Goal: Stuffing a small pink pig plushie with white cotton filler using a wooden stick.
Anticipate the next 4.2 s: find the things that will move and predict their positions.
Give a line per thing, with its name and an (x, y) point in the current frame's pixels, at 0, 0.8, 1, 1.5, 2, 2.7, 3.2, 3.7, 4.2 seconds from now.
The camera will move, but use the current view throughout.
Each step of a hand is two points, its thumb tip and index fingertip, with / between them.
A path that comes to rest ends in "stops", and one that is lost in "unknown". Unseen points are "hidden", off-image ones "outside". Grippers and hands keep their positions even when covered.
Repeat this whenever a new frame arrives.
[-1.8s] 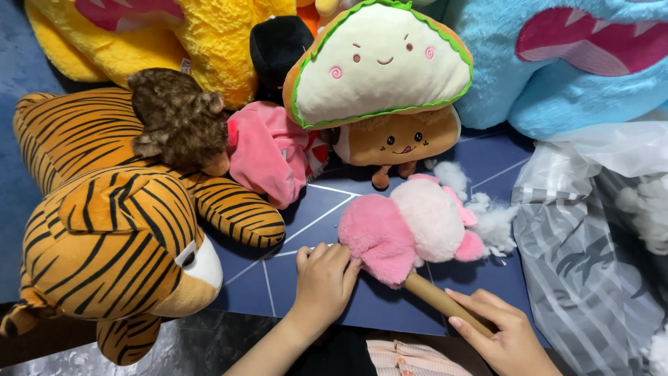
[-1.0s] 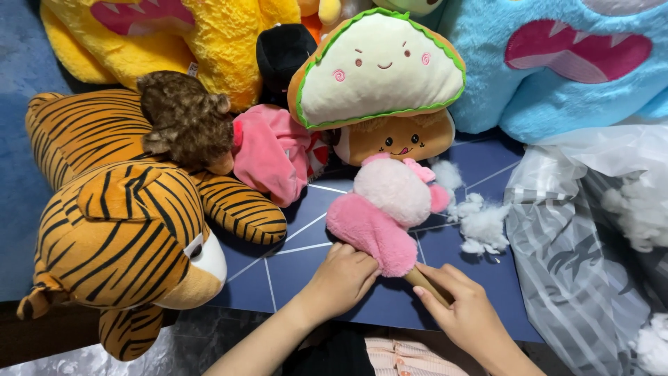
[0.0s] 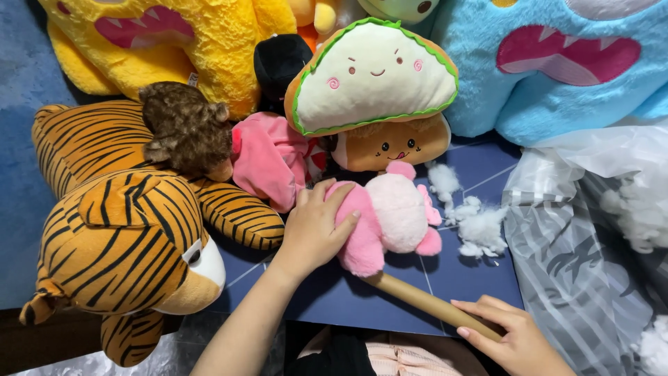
pink pig plushie: (380, 219) (403, 229) (396, 224) (392, 222) (400, 226) (398, 225) (390, 224) (386, 223) (390, 243)
wooden stick: (428, 303) (460, 288) (452, 276) (474, 279) (471, 275) (445, 271) (476, 289) (448, 268) (483, 286)
left hand: (357, 213)/(351, 185) (397, 257)/(401, 223) (402, 264)/(398, 222) (375, 236)/(353, 200) (377, 246)/(381, 210) (388, 249)/(386, 212) (390, 261)/(388, 221) (389, 267)/(404, 240) (372, 209)/(368, 182)
right hand: (462, 329)/(451, 302) (467, 305)/(460, 279) (450, 286)/(445, 263) (480, 291)/(471, 266) (481, 289)/(465, 268) (440, 295)/(435, 274) (477, 308)/(472, 282) (428, 273)/(427, 253) (463, 297)/(472, 274)

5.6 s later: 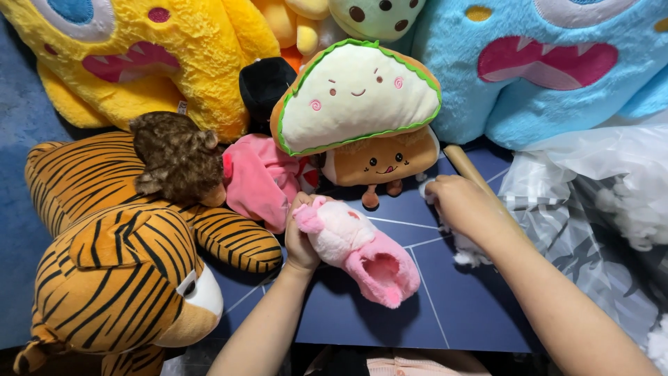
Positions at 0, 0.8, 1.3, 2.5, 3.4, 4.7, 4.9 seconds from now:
pink pig plushie: (358, 249) (356, 236) (362, 232) (356, 233) (365, 223) (367, 240) (367, 237)
wooden stick: (478, 186) (478, 186) (478, 186) (478, 186) (478, 186) (469, 261) (472, 273)
small white cotton clump: (429, 191) (415, 217) (402, 243) (385, 241) (390, 224) hidden hidden
left hand: (310, 207)/(328, 219) (304, 213)/(319, 215) (299, 209)/(315, 213) (297, 205)/(316, 213) (302, 205)/(314, 208) (339, 239)/(329, 192) (338, 233)/(330, 197)
right hand: (439, 202)/(429, 197) (368, 250)/(380, 255) (423, 274)/(430, 242) (391, 247)/(386, 245) (400, 301)/(400, 281) (526, 296)/(512, 255) (529, 302)/(509, 264)

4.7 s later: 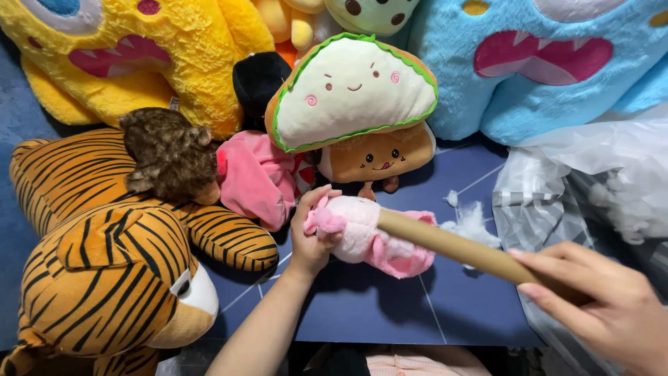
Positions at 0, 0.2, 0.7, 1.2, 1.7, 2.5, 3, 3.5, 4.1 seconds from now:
pink pig plushie: (367, 236) (367, 233) (373, 237) (366, 235) (369, 238) (392, 234) (377, 215) (379, 218) (371, 215)
wooden stick: (475, 255) (478, 266) (463, 270) (431, 260) (447, 271) (460, 285) (470, 280) (446, 299) (432, 278)
left hand: (339, 235)/(329, 188) (338, 229)/(329, 193) (344, 227)/(348, 197) (337, 222)/(336, 198) (344, 229)/(342, 202) (319, 214)/(320, 181) (367, 235)/(344, 192) (363, 235)/(351, 194) (373, 241)/(353, 202)
right hand: (527, 290)/(512, 249) (530, 297)/(510, 259) (502, 298)/(485, 265) (442, 276)/(429, 248) (476, 290)/(469, 271) (474, 292)/(462, 275) (493, 297)/(483, 278) (456, 311)/(450, 290) (424, 280)/(423, 262)

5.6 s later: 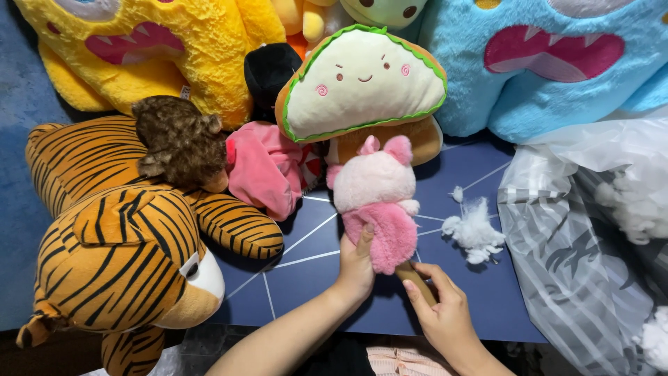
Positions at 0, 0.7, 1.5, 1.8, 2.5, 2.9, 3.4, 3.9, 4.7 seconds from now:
pink pig plushie: (377, 206) (389, 208) (386, 207) (380, 201) (382, 204) (406, 229) (409, 227) (384, 238) (372, 248)
wooden stick: (414, 282) (467, 281) (440, 295) (431, 284) (456, 280) (463, 302) (451, 301) (442, 310) (451, 297)
left hand: (370, 225)/(374, 210) (367, 223)/(362, 196) (345, 215)/(358, 197) (368, 230)/(356, 206) (355, 244)/(353, 214) (357, 256)/(362, 241) (356, 249)/(354, 263) (380, 295)/(377, 304) (372, 313)/(375, 322)
right hand: (409, 285)/(413, 269) (491, 299)/(481, 279) (449, 308)/(446, 287) (437, 297)/(436, 279) (464, 291)/(458, 273) (473, 313)/(464, 296) (459, 311)/(453, 296) (449, 321)/(446, 305) (456, 308)/(451, 289)

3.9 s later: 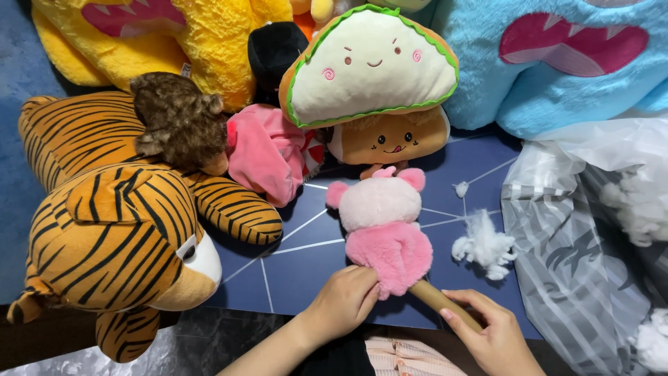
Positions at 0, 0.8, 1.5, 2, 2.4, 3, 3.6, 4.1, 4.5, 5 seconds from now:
pink pig plushie: (384, 228) (372, 237) (377, 241) (378, 242) (372, 234) (373, 223) (368, 230) (362, 227) stops
wooden stick: (438, 302) (450, 290) (481, 292) (449, 274) (458, 272) (517, 184) (505, 187) stops
large white cotton clump: (484, 245) (484, 245) (484, 245) (484, 245) (484, 245) (484, 245) (484, 245) (459, 241) (478, 248) (457, 232)
left hand: (378, 284)/(374, 293) (369, 302)/(372, 311) (373, 253)/(360, 204) (377, 252)/(368, 210) (360, 234)/(365, 208) (362, 256)/(310, 186) (355, 253)/(323, 208) (348, 254)/(298, 197) (348, 255)/(308, 198) (345, 256)/(308, 196)
right hand: (445, 313)/(443, 297) (452, 300)/(449, 281) (500, 313)/(493, 292) (444, 287)/(442, 268) (462, 287)/(457, 269) (532, 227)/(532, 201) (507, 246)/(510, 229) (436, 265)/(431, 243) (479, 255)/(471, 252) (472, 220)/(474, 194)

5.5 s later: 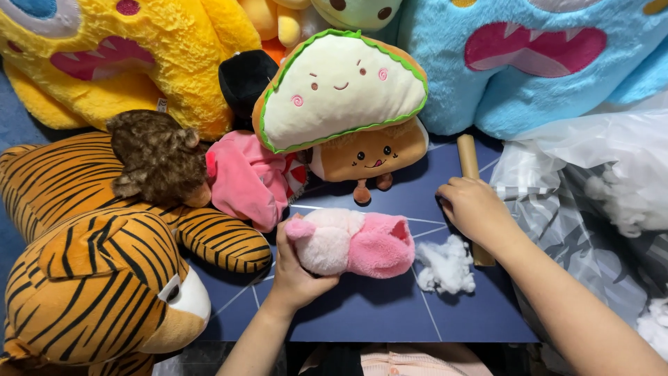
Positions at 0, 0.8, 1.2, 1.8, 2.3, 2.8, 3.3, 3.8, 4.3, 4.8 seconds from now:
pink pig plushie: (351, 242) (350, 241) (349, 241) (349, 239) (348, 240) (356, 248) (345, 238) (342, 244) (345, 249) (369, 238)
large white cotton clump: (446, 265) (446, 265) (456, 271) (465, 229) (393, 231) (389, 229) (386, 226) (384, 247) hidden hidden
left hand: (337, 274)/(293, 219) (337, 272)/(292, 220) (338, 272)/(291, 221) (338, 270)/(287, 218) (338, 271)/(301, 225) (346, 271)/(321, 239) (337, 263)/(301, 220) (327, 272)/(287, 219) (322, 271)/(298, 220) (353, 234)/(338, 176)
right hand: (446, 202)/(441, 199) (446, 281)/(437, 204) (452, 246)/(450, 217) (477, 239)/(494, 215) (389, 253)/(389, 229) (393, 260)/(397, 260) (370, 288)/(370, 252) (382, 275)/(391, 265) (382, 285)/(391, 273) (418, 258)/(415, 261)

